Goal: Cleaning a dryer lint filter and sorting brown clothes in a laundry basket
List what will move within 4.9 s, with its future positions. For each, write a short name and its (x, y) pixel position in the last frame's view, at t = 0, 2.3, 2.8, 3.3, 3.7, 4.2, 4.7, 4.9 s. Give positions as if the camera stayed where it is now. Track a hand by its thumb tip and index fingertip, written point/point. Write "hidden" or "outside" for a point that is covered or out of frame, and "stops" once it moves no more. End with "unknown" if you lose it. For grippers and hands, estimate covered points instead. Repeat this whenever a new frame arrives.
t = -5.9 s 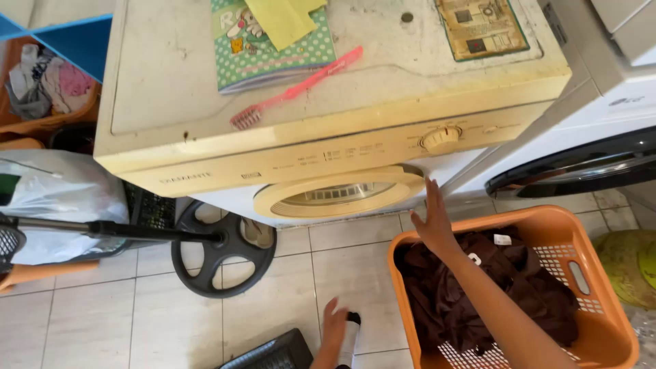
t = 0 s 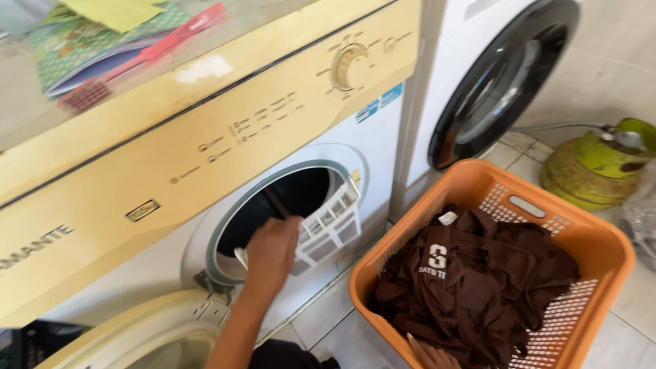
white hinged lint filter: (318, 234) hidden hidden outside hidden outside outside outside

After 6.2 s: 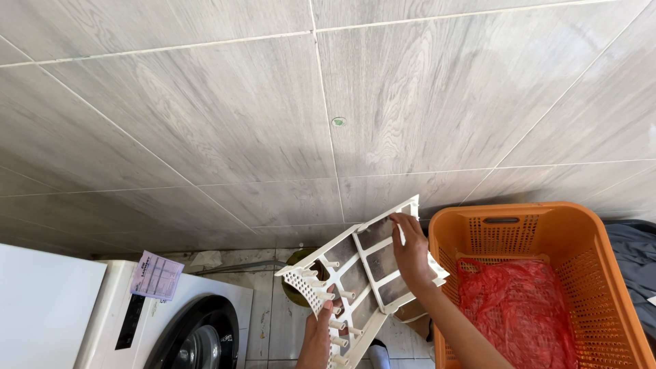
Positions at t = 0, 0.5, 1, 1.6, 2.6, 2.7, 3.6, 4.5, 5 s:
white hinged lint filter: (366, 272) (366, 271) (368, 264) (350, 251) (360, 263) (359, 263) (344, 264) (346, 263) (351, 258)
clump of grey lint: hidden hidden hidden (356, 216) (353, 221) (351, 222) (348, 253) (351, 228) (371, 204)
left hand: (329, 305)/(335, 289) (335, 302)/(343, 296) (350, 301)/(355, 294) (328, 300)/(332, 292) (320, 296)/(329, 277) (319, 297)/(328, 277) (306, 302)/(314, 282) (314, 305)/(320, 284) (319, 305)/(326, 285)
right hand: (392, 230)/(391, 215) (362, 237)/(367, 220) (369, 232)/(372, 224) (360, 228)/(361, 226) (351, 231)/(353, 214) (351, 235)/(349, 220) (354, 267)/(345, 250) (354, 237)/(349, 225) (364, 209)/(364, 198)

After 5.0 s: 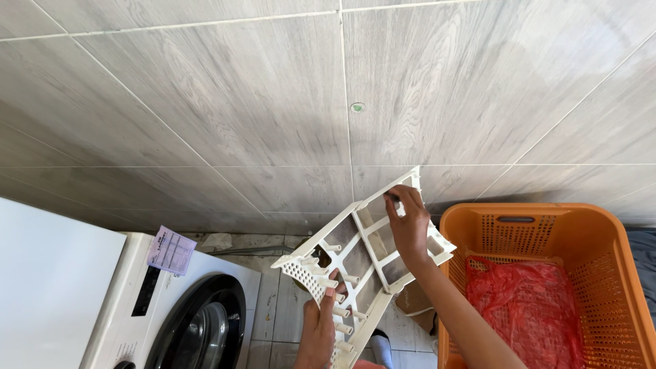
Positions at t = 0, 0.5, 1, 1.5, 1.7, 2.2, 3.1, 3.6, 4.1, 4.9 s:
white hinged lint filter: (367, 251) (359, 243) (356, 246) (342, 250) (342, 253) (335, 253) (338, 254) stops
clump of grey lint: (393, 198) (387, 252) (386, 262) (402, 242) (398, 233) (394, 231) (402, 229) (384, 222) (387, 226) (387, 259)
left hand: (330, 294)/(338, 275) (324, 287)/(329, 267) (323, 291)/(328, 270) (309, 299)/(315, 277) (307, 305)/(310, 280) (298, 313)/(302, 290) (299, 315)/(304, 292) (305, 317)/(311, 294) stops
right hand: (385, 203)/(386, 191) (384, 260)/(390, 235) (383, 271)/(385, 260) (394, 251)/(395, 238) (397, 242)/(396, 226) (400, 244)/(396, 233) (406, 240)/(400, 227) (384, 231)/(382, 219) (389, 236)/(385, 226) (385, 266)/(382, 253)

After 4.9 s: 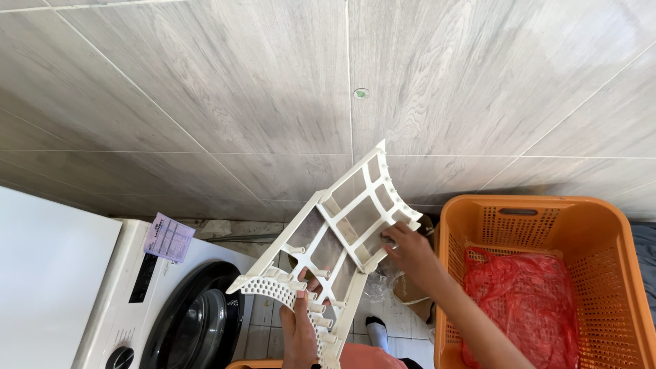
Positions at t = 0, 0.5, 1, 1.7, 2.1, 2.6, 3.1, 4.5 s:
white hinged lint filter: (340, 238) (317, 237) (315, 240) (341, 223) (352, 195) (346, 216) (345, 235) (354, 234)
clump of grey lint: (387, 240) (405, 231) hidden hidden hidden hidden hidden hidden
left hand: (302, 296)/(308, 273) (291, 289)/(293, 268) (291, 293)/(293, 273) (320, 290)/(314, 262) (221, 345)/(268, 290) (294, 252)/(270, 210) (307, 237)/(294, 221) (318, 260)/(322, 235)
right hand: (385, 246)/(382, 234) (394, 237)/(397, 229) (398, 228)/(399, 219) (416, 216)/(408, 210) (474, 165)/(464, 155) (440, 174)/(430, 176) (412, 186)/(395, 170) (373, 218)/(368, 200)

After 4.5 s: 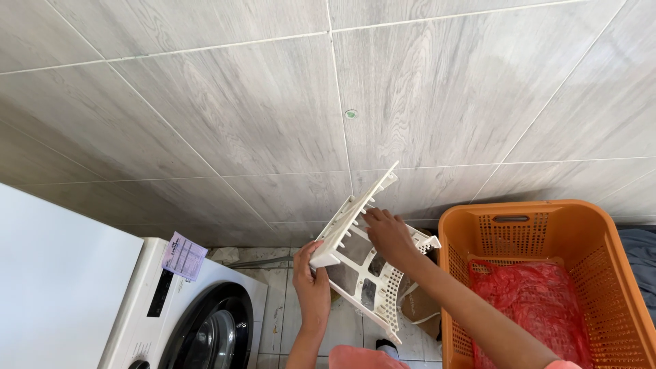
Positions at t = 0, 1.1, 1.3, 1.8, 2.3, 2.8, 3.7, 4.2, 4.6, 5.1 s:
white hinged lint filter: (354, 244) (357, 252) (351, 248) (358, 239) (357, 236) (354, 236) (348, 231) (354, 243) (359, 243) (361, 239)
clump of grey lint: hidden hidden hidden hidden hidden (337, 250) (343, 235) (346, 228) (331, 252) (342, 248)
left hand: (323, 266)/(324, 243) (321, 272)/(319, 250) (318, 270)/(312, 249) (317, 263)/(314, 245) (312, 259)/(311, 239) (305, 254)/(304, 238) (306, 244)/(312, 239) (315, 261)/(314, 235) (319, 261)/(319, 236) (317, 255)/(315, 235)
right hand: (370, 231)/(365, 215) (363, 233)/(357, 224) (357, 233)/(351, 226) (341, 249)/(334, 231) (342, 251)/(328, 235) (344, 254)/(337, 250) (326, 280)/(314, 268) (352, 240)/(344, 229) (340, 258)/(333, 254) (345, 293)/(333, 283)

